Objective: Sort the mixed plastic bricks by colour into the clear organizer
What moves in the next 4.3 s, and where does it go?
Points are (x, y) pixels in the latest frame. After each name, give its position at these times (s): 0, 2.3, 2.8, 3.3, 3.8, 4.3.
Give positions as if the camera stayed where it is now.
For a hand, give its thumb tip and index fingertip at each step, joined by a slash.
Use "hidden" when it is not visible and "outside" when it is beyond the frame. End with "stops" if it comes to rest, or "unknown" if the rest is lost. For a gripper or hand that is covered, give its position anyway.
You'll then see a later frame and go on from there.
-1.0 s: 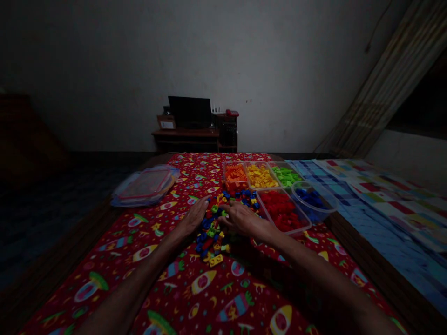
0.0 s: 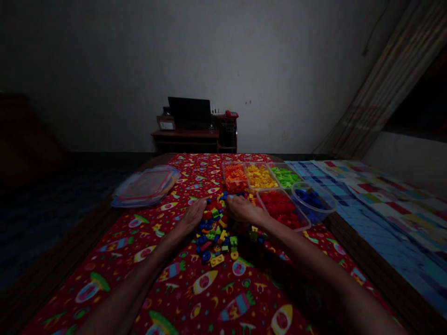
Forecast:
blue plastic brick: hidden hidden hidden (237, 205) (279, 178) hidden
right hand: (228, 211)/(228, 210) (258, 186)/(251, 187) (247, 190)/(247, 194) (238, 207)/(237, 205) (273, 177)/(274, 186) (313, 179)/(312, 183)

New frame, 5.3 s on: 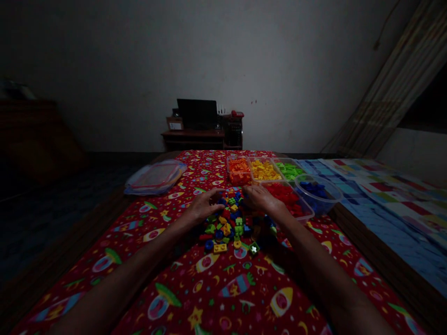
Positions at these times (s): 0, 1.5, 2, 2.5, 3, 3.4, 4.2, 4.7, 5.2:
left hand: (224, 206)/(225, 192) (251, 234)/(260, 221) (251, 236)/(256, 232) (237, 216)/(240, 210) (223, 200)/(227, 200) (208, 189)/(216, 193) (209, 195)/(216, 190) (207, 194)/(216, 192) (208, 195)/(218, 194)
right hand: (246, 199)/(242, 195) (296, 168)/(294, 166) (267, 183)/(261, 182) unknown

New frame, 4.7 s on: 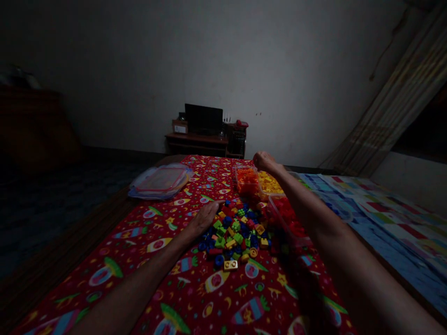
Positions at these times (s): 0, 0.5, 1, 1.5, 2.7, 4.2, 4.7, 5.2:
left hand: (218, 204)/(225, 202) (219, 205)/(227, 203) (219, 205)/(226, 205) (220, 205)/(228, 205) (233, 212)/(233, 209) (229, 215)/(231, 208) (222, 225)/(228, 214) (212, 227)/(216, 224)
right hand: (258, 163)/(255, 164) (272, 210)/(269, 212) (263, 182)/(263, 184) (246, 180)/(241, 180) (246, 213)/(243, 212) (284, 192)/(282, 195) (241, 218)/(237, 213) (245, 214)/(239, 212)

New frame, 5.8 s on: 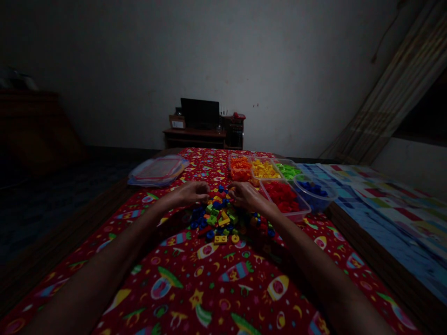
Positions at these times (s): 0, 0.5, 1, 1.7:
yellow plastic brick: hidden hidden (231, 189) (265, 172)
left hand: (210, 198)/(208, 197) (223, 189)/(223, 186) (223, 187)/(218, 195) (214, 204)/(218, 197)
right hand: (231, 194)/(228, 190) (228, 196)/(222, 186) (228, 195)/(224, 191) (265, 175)/(262, 174)

